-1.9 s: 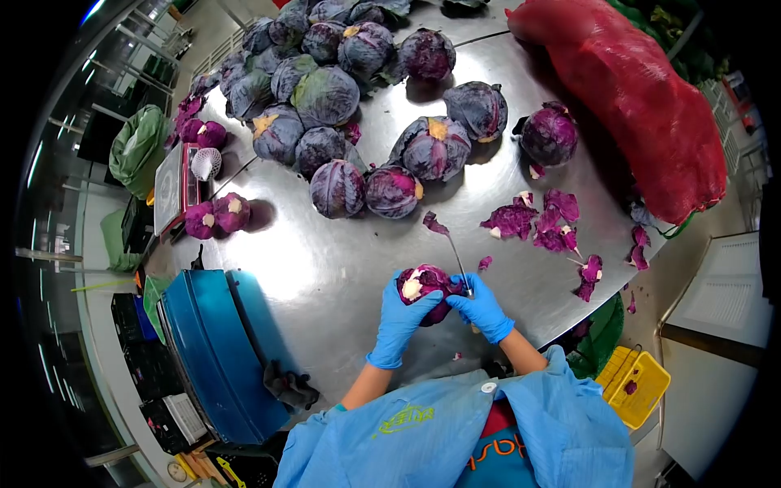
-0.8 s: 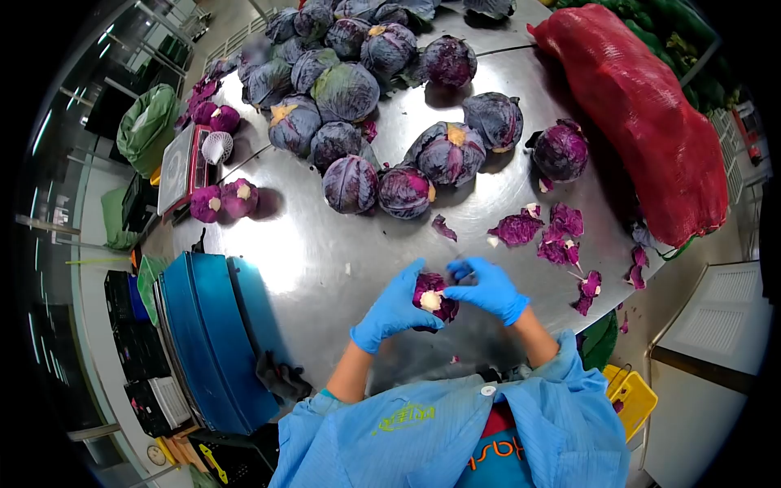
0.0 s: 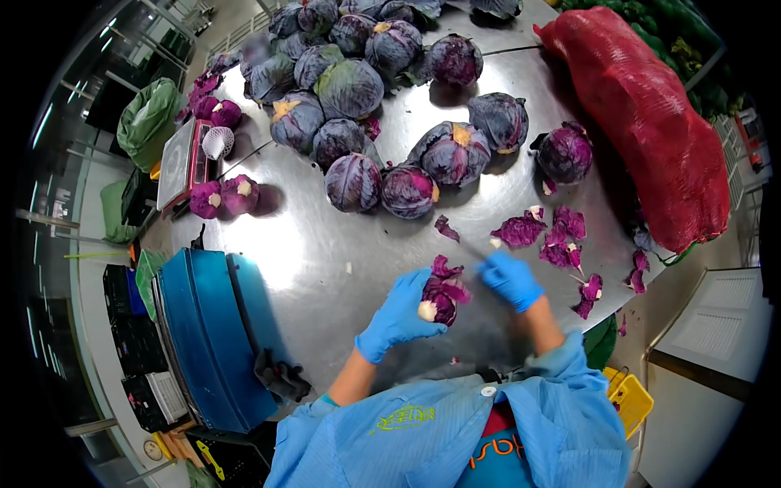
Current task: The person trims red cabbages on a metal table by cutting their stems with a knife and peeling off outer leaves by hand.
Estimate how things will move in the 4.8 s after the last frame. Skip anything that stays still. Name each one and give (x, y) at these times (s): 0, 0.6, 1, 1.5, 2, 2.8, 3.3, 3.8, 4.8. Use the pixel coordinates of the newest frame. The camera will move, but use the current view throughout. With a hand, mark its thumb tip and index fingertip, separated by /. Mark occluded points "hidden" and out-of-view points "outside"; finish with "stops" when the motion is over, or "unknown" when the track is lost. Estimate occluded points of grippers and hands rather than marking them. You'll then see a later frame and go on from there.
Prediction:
trimmed red cabbage: (437, 305) (426, 304) (426, 302) (420, 313) (438, 293) (421, 304) (423, 309) (428, 306) (418, 316)
curved knife: (476, 255) (460, 258) (454, 276) (457, 271) (463, 263) (486, 248) (501, 238) (434, 287) (419, 312)
left hand: (443, 326)/(433, 273) (433, 327)/(415, 275) (439, 313)/(416, 278) (426, 310)/(390, 273) (302, 455)/(302, 453) (417, 336)/(364, 303) (441, 326)/(402, 285) (444, 323)/(414, 280) (434, 323)/(421, 298)
right hand: (485, 273)/(488, 268) (455, 276)/(463, 263) (452, 316)/(449, 276) (463, 294)/(453, 281) (475, 289)/(463, 274) (458, 302)/(454, 293) (491, 277)/(501, 249) (447, 303)/(451, 295) (444, 302)/(431, 290)

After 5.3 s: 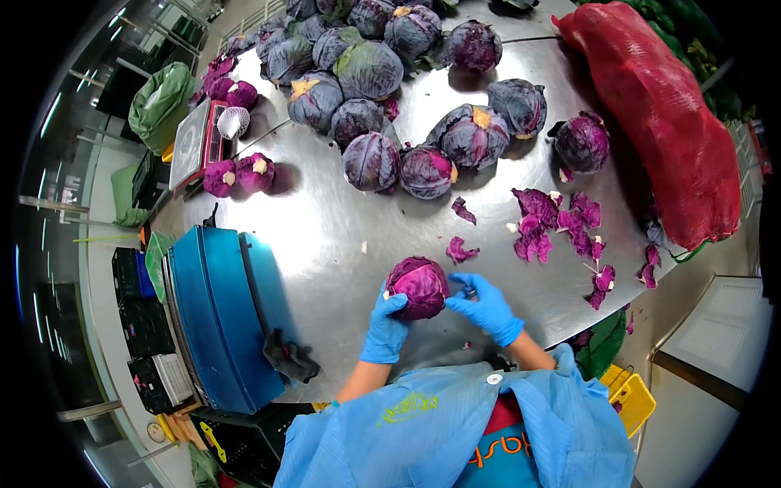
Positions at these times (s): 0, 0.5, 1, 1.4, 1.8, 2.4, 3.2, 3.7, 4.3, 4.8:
trimmed red cabbage: (417, 288) (421, 293) (416, 292) (426, 295) (420, 299) (453, 295) (470, 279) (470, 277) (455, 285) (452, 282)
curved knife: (469, 292) (464, 262) (440, 272) (445, 280) (572, 232) (535, 253) (476, 283) (473, 270) (461, 286) (457, 285)
broad purple cabbage leaf: (537, 205) (537, 205) (537, 205) (537, 205) (537, 205) (550, 214) hidden hidden hidden hidden
left hand: (405, 300)/(406, 266) (413, 311)/(401, 268) (414, 307)/(401, 270) (416, 307)/(416, 273) (397, 311)/(419, 280) (467, 315)/(430, 269) (486, 291)/(466, 265) (487, 287)/(464, 263) (466, 307)/(435, 258) (464, 303)/(435, 257)
right hand: (453, 297)/(460, 272) (454, 292)/(450, 273) (446, 297)/(447, 275) (458, 298)/(458, 281) (554, 250)/(569, 233) (554, 237)/(552, 213) (485, 300)/(498, 307) (485, 279)/(498, 287) (473, 297)/(485, 301) (469, 293)/(478, 297)

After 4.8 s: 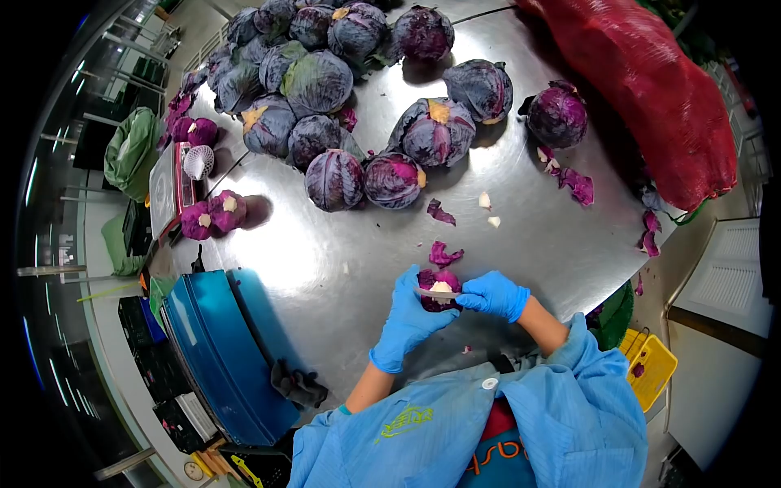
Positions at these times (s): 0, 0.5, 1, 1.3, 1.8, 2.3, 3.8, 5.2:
trimmed red cabbage: (438, 292) (439, 287) (443, 289) (446, 295) (440, 298) (429, 301) (424, 308) (429, 322)
curved knife: (443, 295) (434, 276) (441, 273) (448, 269) (427, 274) hidden hidden hidden
purple cabbage leaf piece: hidden hidden hidden hidden hidden hidden (489, 287) (510, 272)
left hand: (454, 312)/(416, 269) (458, 303)/(421, 267) (458, 304)/(429, 270) (462, 309)/(430, 264) (456, 300)/(435, 276) (443, 329)/(406, 273) (432, 336)/(405, 281) (442, 348)/(406, 295)
right hand: (456, 302)/(468, 302) (449, 292)/(467, 299) (454, 292)/(465, 291) (450, 289)/(449, 265) (445, 299)/(440, 275) (523, 256)/(534, 224) (502, 276)/(503, 259) (441, 308)/(443, 303)

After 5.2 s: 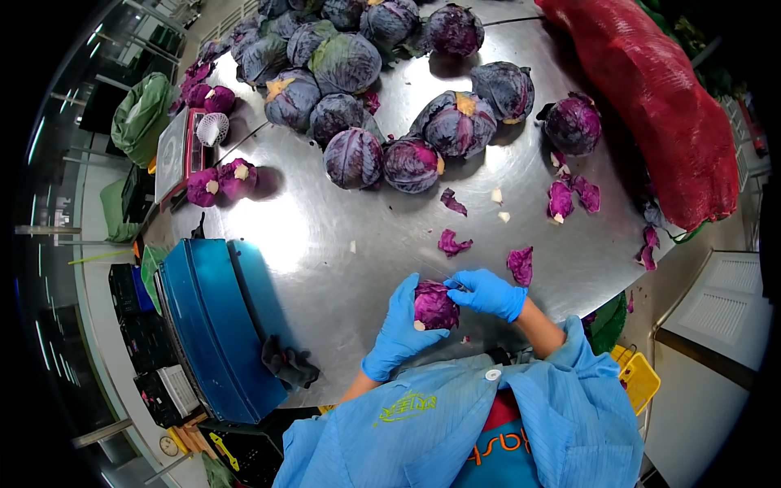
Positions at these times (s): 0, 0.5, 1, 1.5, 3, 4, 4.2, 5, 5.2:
trimmed red cabbage: (434, 306) (428, 315) (431, 301) (418, 298) (454, 279) (444, 292) (439, 301) (451, 281) (451, 278)
curved knife: hidden (492, 234) (485, 237) (476, 242) (476, 272) (512, 229) (503, 245) (473, 273) (468, 284)
long purple cabbage leaf strip: hidden (477, 270) (493, 242) (493, 242) hidden hidden hidden hidden hidden
left hand: (445, 334)/(414, 277) (436, 345)/(418, 282) (433, 306)/(413, 283) (407, 309)/(414, 279) (473, 297)/(436, 256) (466, 303)/(425, 263) (462, 309)/(414, 271) (471, 291)/(440, 266) (475, 292)/(437, 259)
right hand: (448, 294)/(449, 289) (499, 259)/(498, 248) (449, 284)/(443, 271) (462, 270)/(452, 276) (473, 299)/(483, 295) (502, 256)/(507, 254) (505, 266)/(504, 270) (486, 294)/(499, 296) (482, 303)/(498, 303)

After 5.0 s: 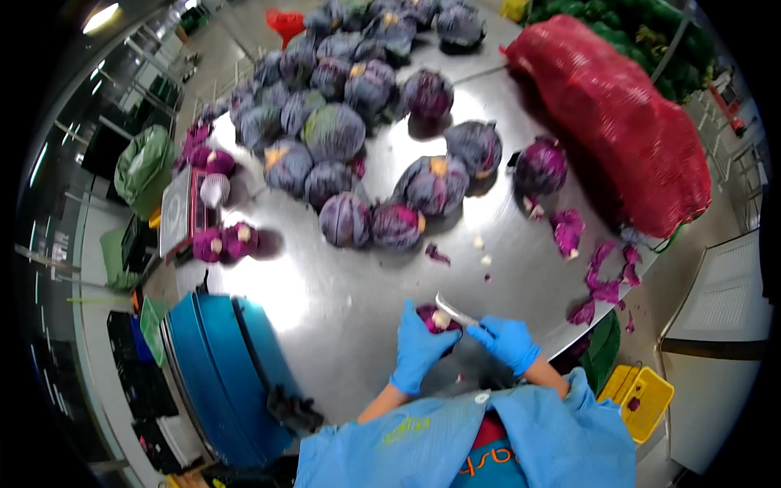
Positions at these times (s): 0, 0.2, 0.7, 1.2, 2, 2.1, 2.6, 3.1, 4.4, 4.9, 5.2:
trimmed red cabbage: (439, 325) (438, 322) (441, 321) (437, 327) (436, 322) (437, 322) (436, 323) (440, 324) (430, 332) stops
curved knife: (458, 315) (454, 325) (447, 316) (442, 330) (430, 313) (430, 312) (438, 315) (427, 295) (424, 300) (475, 325) (492, 298)
left hand: (458, 331)/(429, 312) (461, 332)/(425, 307) (457, 333)/(422, 307) (453, 341)/(412, 308) (456, 331)/(427, 309) (456, 330)/(428, 311) (454, 330)/(430, 308) (454, 333)/(425, 307) (444, 347)/(413, 308) (442, 346)/(412, 308) (440, 358)/(412, 313)
right hand: (471, 332)/(484, 333) (468, 340)/(484, 340) (462, 327)/(476, 330) (459, 341)/(472, 342) (447, 322)/(459, 337) (448, 323)/(456, 334) (448, 324)/(460, 328) (440, 320)/(445, 306) (431, 336)/(433, 314) (462, 325)/(460, 309) (483, 308)/(491, 292)

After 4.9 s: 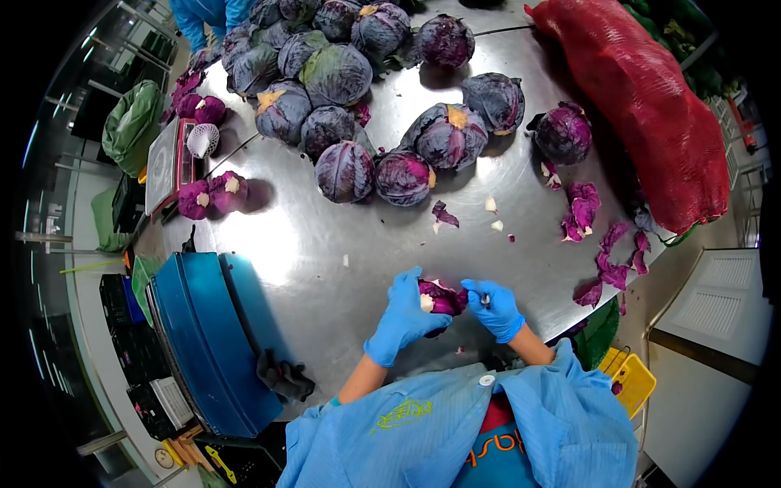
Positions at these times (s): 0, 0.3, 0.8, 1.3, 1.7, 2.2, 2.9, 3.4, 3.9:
trimmed red cabbage: (437, 303) (434, 308) (432, 307) (442, 311) (446, 312) (428, 315) (415, 317) (412, 325) (350, 295)
curved knife: (483, 298) (503, 269) (467, 302) (458, 294) (452, 287) (490, 263) (432, 287) (477, 275) (573, 207)
thin purple cabbage leaf piece: hidden hidden hidden hidden hidden (497, 283) (526, 223) stops
large purple cabbage leaf: hidden hidden hidden hidden hidden hidden hidden (455, 323) (532, 182)
left hand: (447, 318)/(415, 273) (444, 331)/(416, 279) (441, 327)/(415, 277) (449, 330)/(429, 276) (451, 329)/(441, 275) (432, 341)/(424, 285) (419, 320)/(403, 305) (382, 338)/(417, 298) (320, 300)/(370, 267)
right hand: (469, 296)/(469, 279) (493, 279)/(502, 262) (459, 310)/(462, 300) (463, 289)/(469, 270) (451, 299)/(453, 291) (501, 277)/(499, 266) (439, 310)/(439, 301) (459, 308)/(453, 307) (568, 227)/(574, 207)

